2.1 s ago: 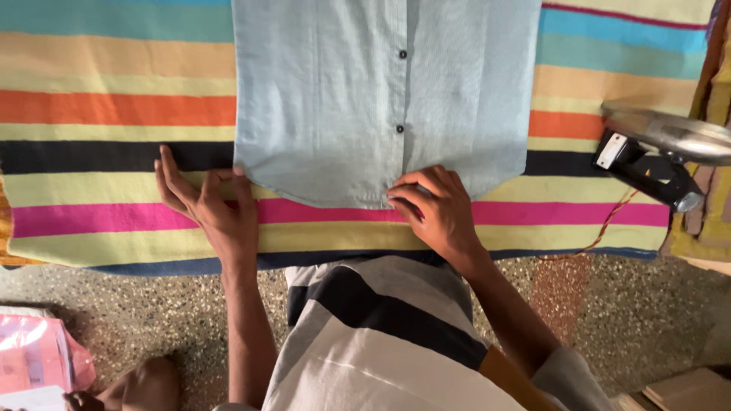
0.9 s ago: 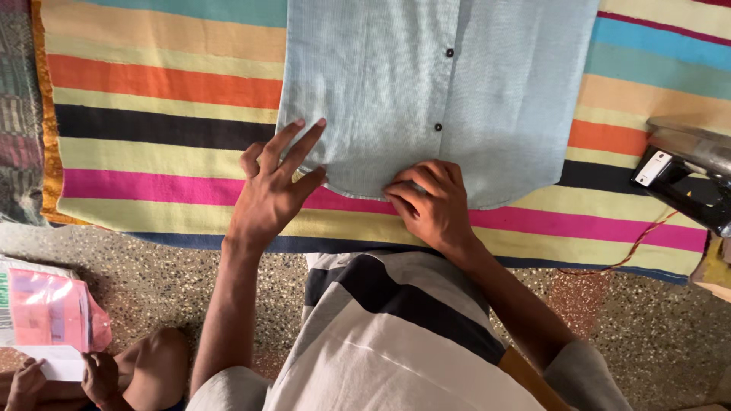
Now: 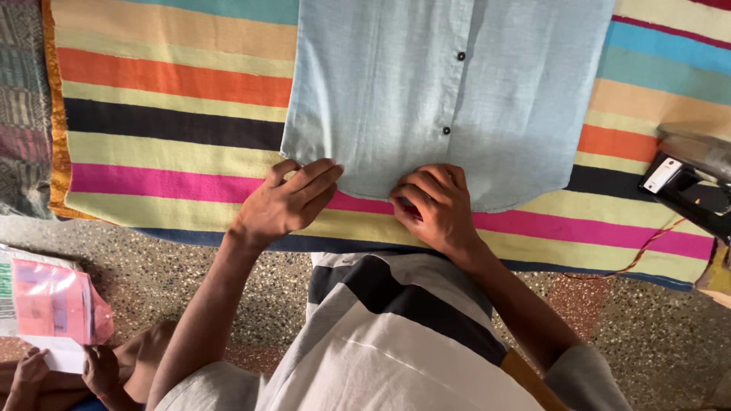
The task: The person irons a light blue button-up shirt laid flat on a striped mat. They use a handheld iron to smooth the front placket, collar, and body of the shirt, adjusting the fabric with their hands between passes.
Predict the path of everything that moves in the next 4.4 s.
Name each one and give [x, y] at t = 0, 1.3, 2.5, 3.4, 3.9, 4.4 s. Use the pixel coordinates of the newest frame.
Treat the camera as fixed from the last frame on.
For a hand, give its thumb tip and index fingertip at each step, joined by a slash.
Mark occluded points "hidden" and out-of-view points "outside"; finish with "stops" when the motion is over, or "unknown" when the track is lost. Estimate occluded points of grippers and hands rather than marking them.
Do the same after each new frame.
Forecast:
light blue button-up shirt: [445, 74] [457, 31] outside stops
left hand: [324, 191]/[328, 189] [284, 137]/[269, 144] outside outside outside outside
right hand: [395, 197]/[400, 197] [399, 190]/[404, 187] [531, 115]/[548, 94] [546, 98]/[569, 70] [551, 93]/[571, 67] [551, 90]/[574, 63]

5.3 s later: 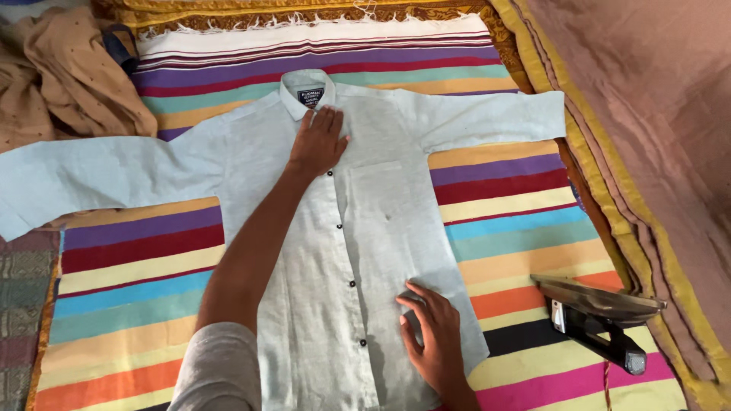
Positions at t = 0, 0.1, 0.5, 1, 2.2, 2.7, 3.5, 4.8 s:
steel clothes iron with black handle: [596, 316] [596, 316] [596, 316] [596, 316] [397, 350] [199, 382] [159, 372] [159, 337]
light blue button-up shirt: [345, 228] [345, 228] [346, 236] [338, 241] [293, 259] [290, 250] stops
left hand: [347, 137]/[339, 112] [349, 143]/[340, 116] [297, 118]/[301, 96] [319, 320]/[322, 293] outside outside/[203, 410] outside/[203, 406] outside
right hand: [403, 318]/[402, 299] [403, 319]/[402, 300] [406, 327]/[404, 306] [551, 366]/[587, 377] [407, 326]/[429, 322] [212, 358]/[247, 355] [173, 361]/[202, 356] [177, 320]/[195, 332]

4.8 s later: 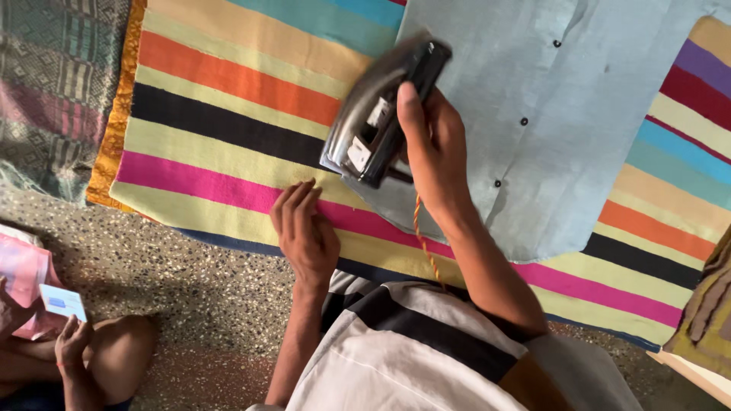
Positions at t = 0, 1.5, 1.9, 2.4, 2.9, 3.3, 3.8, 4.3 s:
steel clothes iron with black handle: [386, 112] [371, 141] [373, 133] [384, 118] [397, 92] [407, 73] [417, 40] [422, 11]
left hand: [312, 210]/[314, 189] [430, 2]/outside outside outside outside outside outside outside
right hand: [406, 94]/[389, 110] [374, 136]/[383, 131] [372, 130]/[389, 129] [384, 107]/[398, 116] [401, 77]/[409, 84] [410, 53]/[418, 59] [422, 7]/[432, 27] outside

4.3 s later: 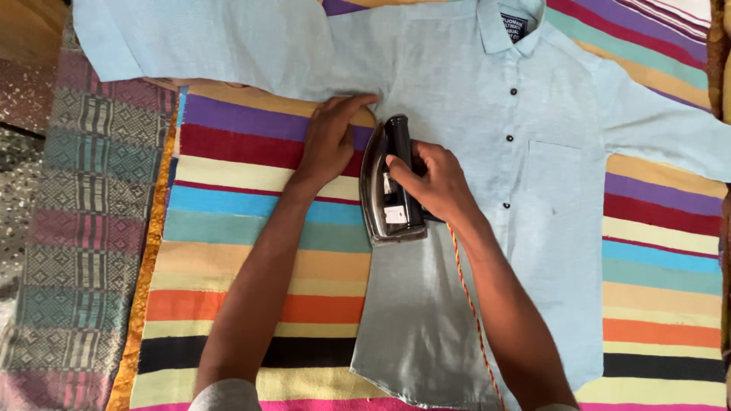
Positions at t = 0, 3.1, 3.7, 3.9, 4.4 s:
steel clothes iron with black handle: [391, 185] [369, 254] [370, 274] [369, 282] [364, 278]
light blue button-up shirt: [493, 205] [493, 205] [487, 253] [488, 251] [480, 218]
left hand: [343, 132]/[374, 96] [332, 205]/[326, 203] [357, 347]/[348, 346] [354, 347]/[350, 350] [356, 352]/[345, 351]
right hand: [389, 162]/[400, 174] [368, 230]/[379, 242] [374, 239]/[384, 252] [372, 253]/[380, 266] [366, 254]/[377, 268]

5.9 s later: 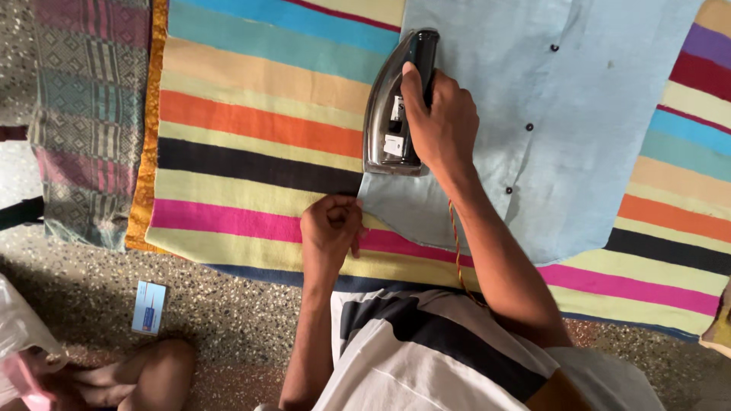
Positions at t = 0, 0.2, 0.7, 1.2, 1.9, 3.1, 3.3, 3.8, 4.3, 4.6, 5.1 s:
steel clothes iron with black handle: [399, 106] [389, 121] [388, 124] [413, 90] outside [465, 3] [465, 6] [442, 52] [427, 78] [422, 103] [423, 123]
light blue button-up shirt: [531, 97] [529, 101] [525, 99] [554, 51] [564, 65] [603, 117] [605, 109] [603, 75] [592, 88] [588, 91] [690, 32]
left hand: [358, 205]/[361, 206] [357, 201]/[360, 202] [355, 204]/[357, 207] [359, 212]/[358, 217] [360, 215]/[360, 219] [355, 223]/[355, 222] [356, 216]/[357, 216] [362, 188]/[361, 187] [364, 176]/[363, 176] [362, 174]/[365, 176] [338, 169]/[342, 177]
right hand: [406, 67]/[414, 101] [398, 87]/[406, 121] [396, 92]/[401, 118] [421, 53]/[429, 84] outside outside outside outside/[458, 34] [447, 22]/[449, 65] [441, 54]/[442, 93] [435, 78]/[439, 119]

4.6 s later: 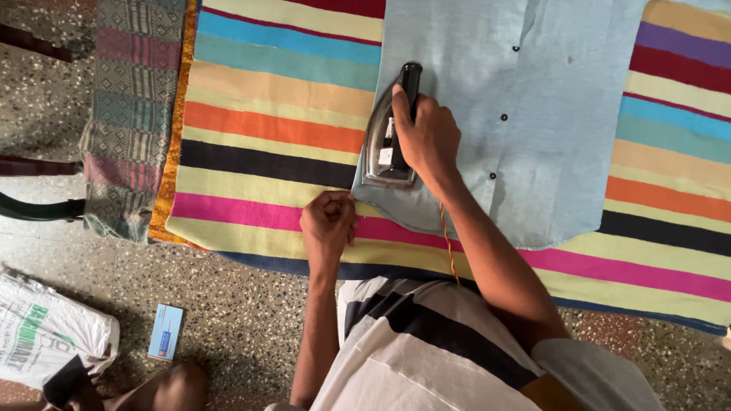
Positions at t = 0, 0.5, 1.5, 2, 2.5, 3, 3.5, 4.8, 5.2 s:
steel clothes iron with black handle: [391, 131] [394, 145] [420, 79] [427, 5] outside outside outside outside outside
light blue button-up shirt: [503, 86] [554, 13] stops
left hand: [350, 198]/[354, 200] [328, 193]/[333, 202] [349, 193]/[349, 192] [351, 6]/outside outside outside outside outside outside
right hand: [396, 89]/[408, 123] [393, 106]/[408, 143] [416, 30]/[430, 67] outside outside outside outside outside outside

